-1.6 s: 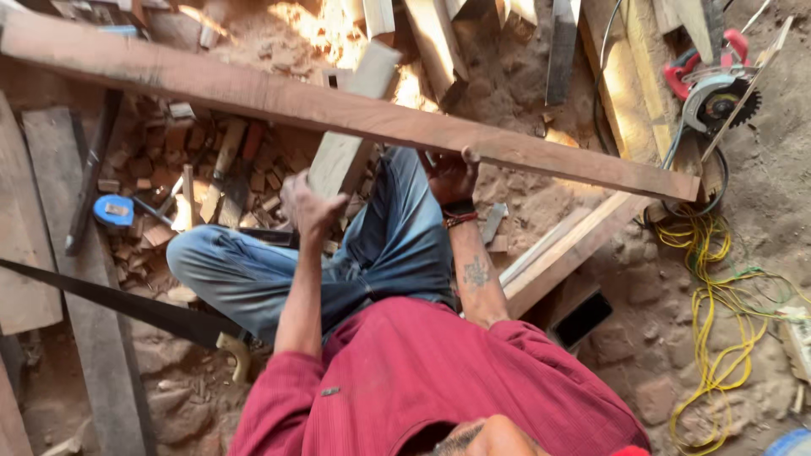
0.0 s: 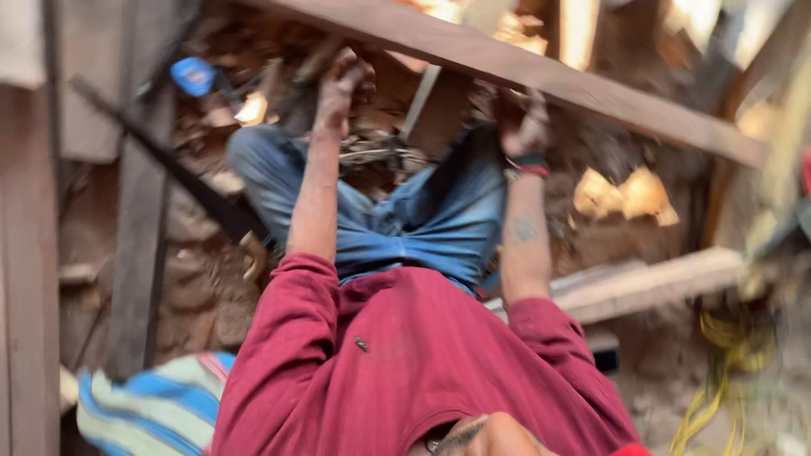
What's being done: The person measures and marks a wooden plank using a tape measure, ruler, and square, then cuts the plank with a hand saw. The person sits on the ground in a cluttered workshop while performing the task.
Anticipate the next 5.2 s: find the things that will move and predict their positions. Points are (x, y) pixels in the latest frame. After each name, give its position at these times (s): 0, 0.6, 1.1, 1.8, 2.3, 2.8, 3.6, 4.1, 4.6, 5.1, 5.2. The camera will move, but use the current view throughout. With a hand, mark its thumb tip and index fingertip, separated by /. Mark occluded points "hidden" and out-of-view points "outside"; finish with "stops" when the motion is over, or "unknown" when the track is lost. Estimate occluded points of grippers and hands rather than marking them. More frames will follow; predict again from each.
long reddish wooden plank: (469, 53) (500, 71) stops
blue and white tape measure: (193, 76) (193, 76) (218, 105) (225, 204) (426, 205) (423, 197) (449, 203) (433, 215) (309, 210) (456, 148) (450, 140)
light blue pen: hidden hidden hidden hidden hidden hidden (438, 222) (563, 225) (693, 228) (669, 177) (663, 174)
left hand: (361, 59)/(354, 49) (228, 82)/(232, 75) (221, 97)/(204, 81) (176, 213)/(236, 193) (419, 203)/(414, 206) (299, 130)/(290, 131) (434, 204)/(434, 183) (428, 212)/(423, 171) (274, 186)/(278, 168) (441, 149)/(435, 131) (440, 145)/(436, 126)
right hand: (541, 79)/(528, 78) (539, 196)/(533, 180) (507, 251)/(522, 240) (479, 171)/(485, 161) (438, 179)/(413, 169) (437, 173)/(421, 159) (451, 182)/(436, 161) (430, 194)/(423, 178) (757, 201)/(750, 199) (676, 139)/(665, 142) (669, 136)/(660, 140)

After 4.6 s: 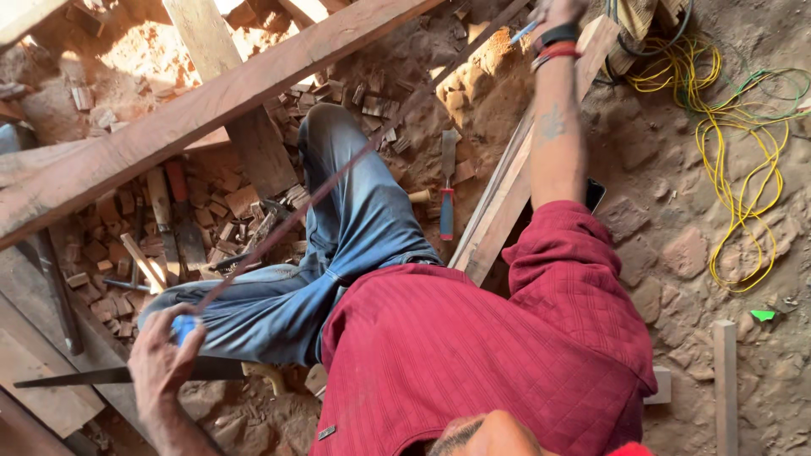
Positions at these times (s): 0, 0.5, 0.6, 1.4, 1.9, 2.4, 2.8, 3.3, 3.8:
blue and white tape measure: (185, 329) (260, 173) (250, 172) (163, 122) stops
light blue pen: (523, 32) (460, 17) (455, 20) (338, 34) (289, 56) (264, 46) (264, 58) stops
left hand: (199, 321)/(192, 305) (272, 178)/(260, 169) (266, 177)/(254, 165) (197, 117)/(177, 101) (196, 115)/(175, 97) (195, 116)/(171, 97) (194, 118)/(173, 100) stops
right hand: outside outside outside outside/(331, 22) (265, 27)/(262, 5) (249, 23)/(243, 40) (230, 60)/(229, 57) (227, 81)/(223, 78) (229, 80)/(223, 77)

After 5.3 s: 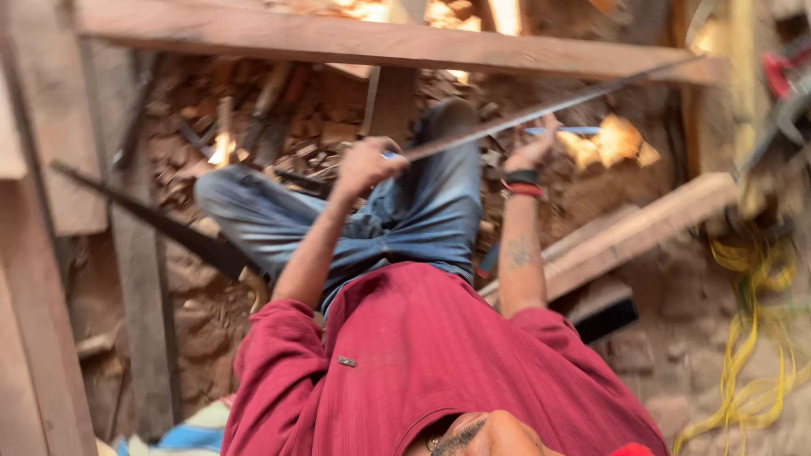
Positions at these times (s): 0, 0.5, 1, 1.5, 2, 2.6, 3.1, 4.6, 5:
blue and white tape measure: (384, 157) (407, 200) (424, 171) (448, 117) (448, 94) (445, 85) (448, 87) stops
light blue pen: (564, 130) (466, 131) (361, 131) (403, 80) (419, 53) (420, 43) (423, 42) (377, 38) (381, 39)
left hand: (404, 164)/(397, 156) (400, 179)/(404, 181) (211, 58)/(228, 62) (158, 8)/(184, 25) (157, 0)/(185, 57) outside/(170, 56) (333, 36)/(344, 29) (410, 36)/(410, 35) (412, 42)/(412, 39)
right hand: (565, 116)/(550, 101) (399, 133)/(387, 136) (379, 143)/(384, 158) (421, 88)/(421, 97) (422, 60)/(441, 75) (418, 54)/(445, 65) (418, 54)/(448, 67) (419, 50)/(454, 54) (418, 50)/(453, 58)

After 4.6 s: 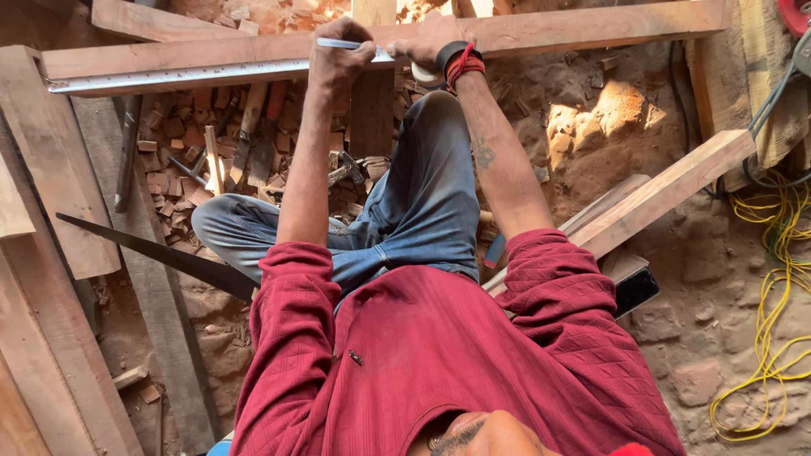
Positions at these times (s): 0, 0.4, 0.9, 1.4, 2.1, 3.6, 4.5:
blue and white tape measure: (426, 71) (427, 74) (428, 75) (409, 175) (387, 193) (280, 68) (307, 134)
light blue pen: (340, 43) (345, 43) (345, 42) (268, 194) (377, 192) (284, 78) (301, 134)
left hand: (373, 35)/(373, 33) (377, 40)/(377, 36) (378, 35)/(377, 33) (267, 162)/(275, 145) (404, 187)/(389, 169) (301, 76)/(285, 49) (328, 139)/(322, 121)
right hand: (387, 46)/(425, 43) (385, 47)/(424, 48) (397, 45)/(425, 45) (371, 160)/(373, 162) (404, 162)/(394, 162) (519, 54)/(508, 64) (507, 93)/(486, 92)

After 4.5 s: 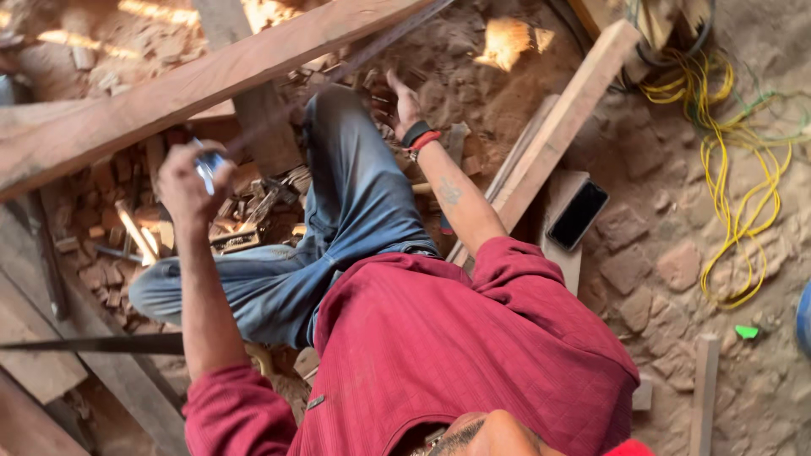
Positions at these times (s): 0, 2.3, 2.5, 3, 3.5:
blue and white tape measure: (210, 166) (294, 213) stops
light blue pen: (204, 168) (164, 339) (166, 312) (192, 243) (197, 233)
left hand: (233, 164)/(221, 148) (148, 302)/(154, 293) (152, 295)/(149, 292) (187, 241)/(181, 235) (224, 232)/(216, 219)

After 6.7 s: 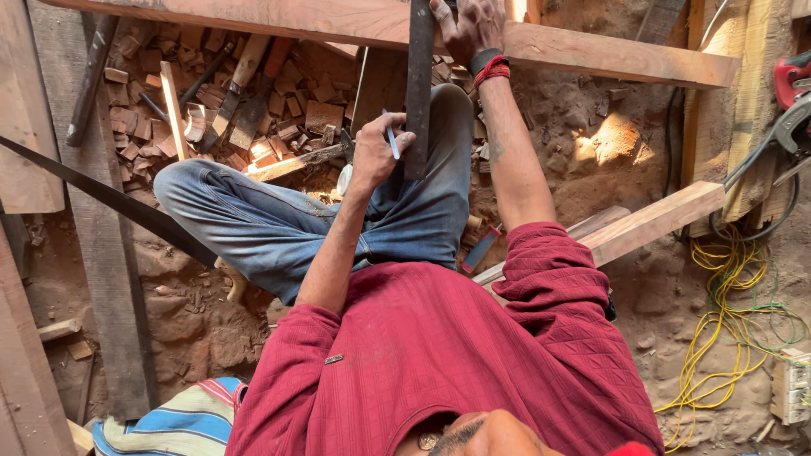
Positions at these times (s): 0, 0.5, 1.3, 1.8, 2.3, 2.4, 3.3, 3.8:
blue and white tape measure: (345, 181) (345, 181) (355, 178) (362, 177) (338, 175) (330, 144) (450, 43) (442, 49)
light blue pen: (390, 136) (387, 137) (386, 149) (349, 168) (297, 168) (283, 147) hidden hidden
dark metal try square: (419, 82) (421, 85) (434, 106) stops
left hand: (412, 137)/(407, 118) (409, 138)/(405, 117) (409, 153)/(402, 129) (369, 174)/(352, 163) (330, 177)/(320, 150) (313, 154)/(298, 120) unknown

